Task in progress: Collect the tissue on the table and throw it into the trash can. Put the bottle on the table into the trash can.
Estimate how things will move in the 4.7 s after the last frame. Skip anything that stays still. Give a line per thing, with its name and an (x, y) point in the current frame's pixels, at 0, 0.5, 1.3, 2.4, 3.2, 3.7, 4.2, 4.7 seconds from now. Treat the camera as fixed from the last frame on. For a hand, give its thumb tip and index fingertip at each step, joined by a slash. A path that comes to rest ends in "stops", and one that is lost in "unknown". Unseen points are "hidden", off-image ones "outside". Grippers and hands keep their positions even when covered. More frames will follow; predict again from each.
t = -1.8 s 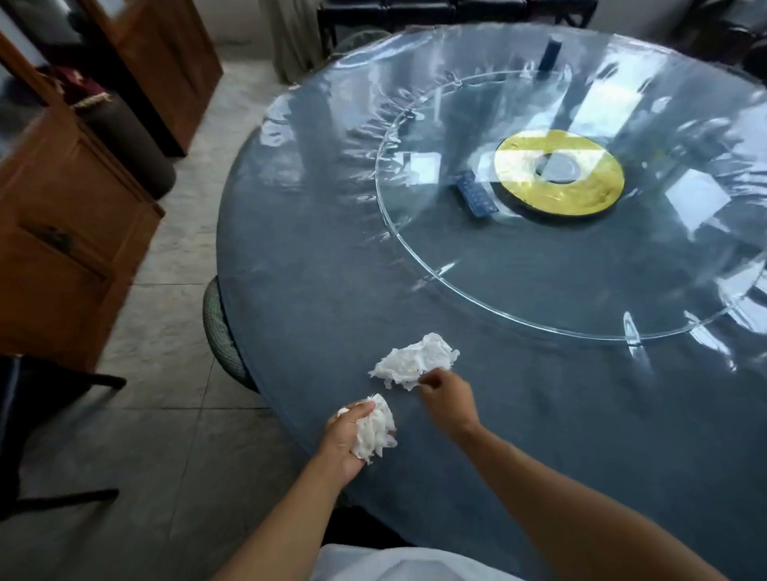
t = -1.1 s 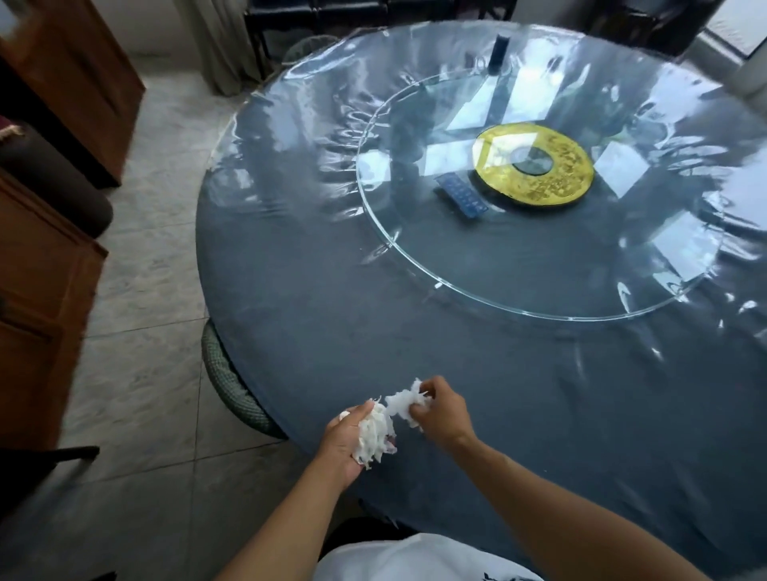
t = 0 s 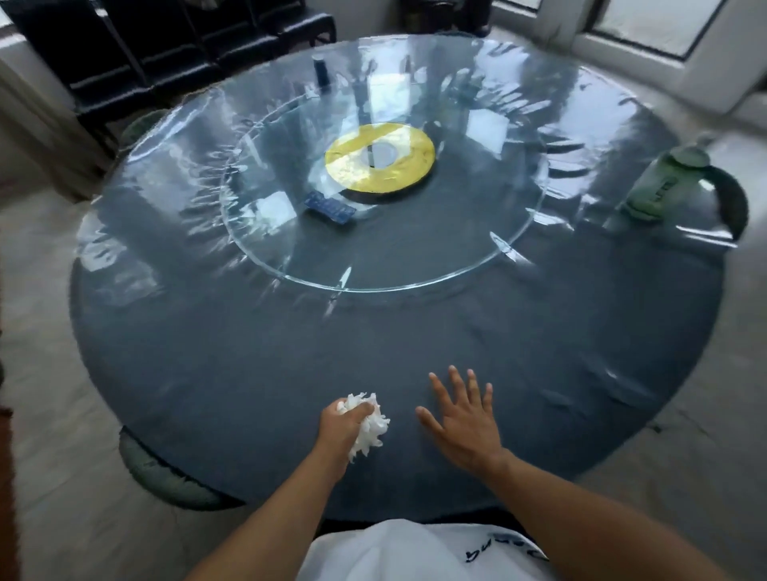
crumpled white tissue wad: (368, 424) (397, 461) outside outside outside outside hidden hidden
left hand: (372, 409)/(368, 406) (403, 453)/(401, 449) outside outside outside outside outside outside/(468, 511)
right hand: (423, 409)/(437, 372) (444, 505)/(488, 491) outside outside outside outside outside outside/(565, 543)

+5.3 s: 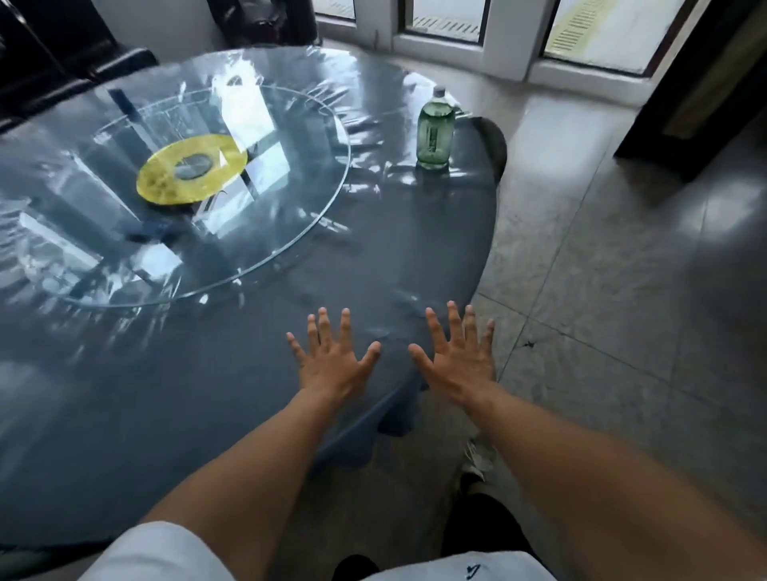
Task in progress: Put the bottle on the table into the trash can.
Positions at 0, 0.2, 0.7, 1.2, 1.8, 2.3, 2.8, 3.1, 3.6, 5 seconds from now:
green plastic bottle with white cap: (435, 133) (435, 133) (435, 133) (435, 133) (434, 136) (426, 132) (418, 196) (454, 294) (574, 517) outside
left hand: (375, 341)/(341, 308) (422, 283)/(383, 259) (463, 188)/(425, 173) (441, 139)/(404, 131) (448, 139)/(407, 125) (447, 134)/(403, 126) (447, 190)/(400, 199) (492, 277)/(445, 311) (594, 469)/(582, 548) outside
right hand: (414, 342)/(433, 306) (453, 278)/(467, 248) (500, 179)/(509, 155) (474, 126)/(481, 103) (443, 125)/(440, 110) (440, 114)/(424, 108) (437, 172)/(404, 168) (477, 276)/(432, 276) (599, 495)/(542, 516) outside

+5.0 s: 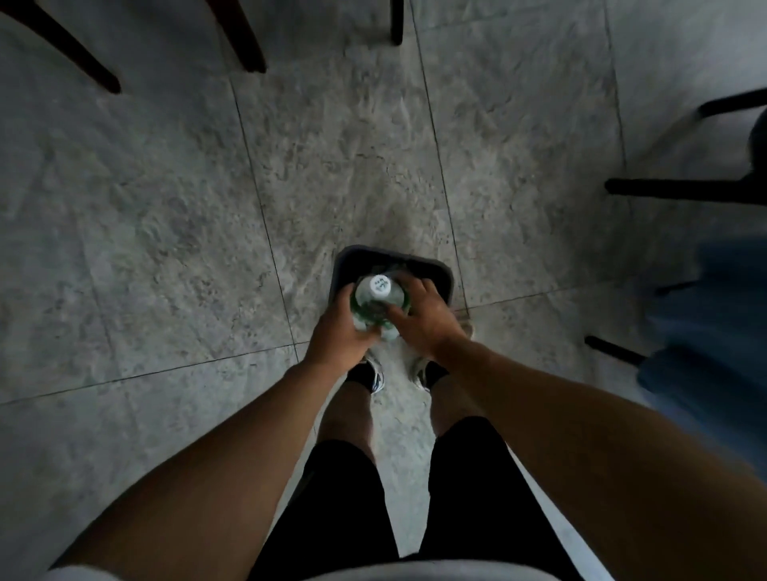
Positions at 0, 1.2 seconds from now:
green plastic bottle with white cap: (380, 303) (395, 286)
left hand: (387, 328)/(363, 285) (387, 299)/(376, 284)
right hand: (386, 308)/(396, 277) (397, 293)/(409, 280)

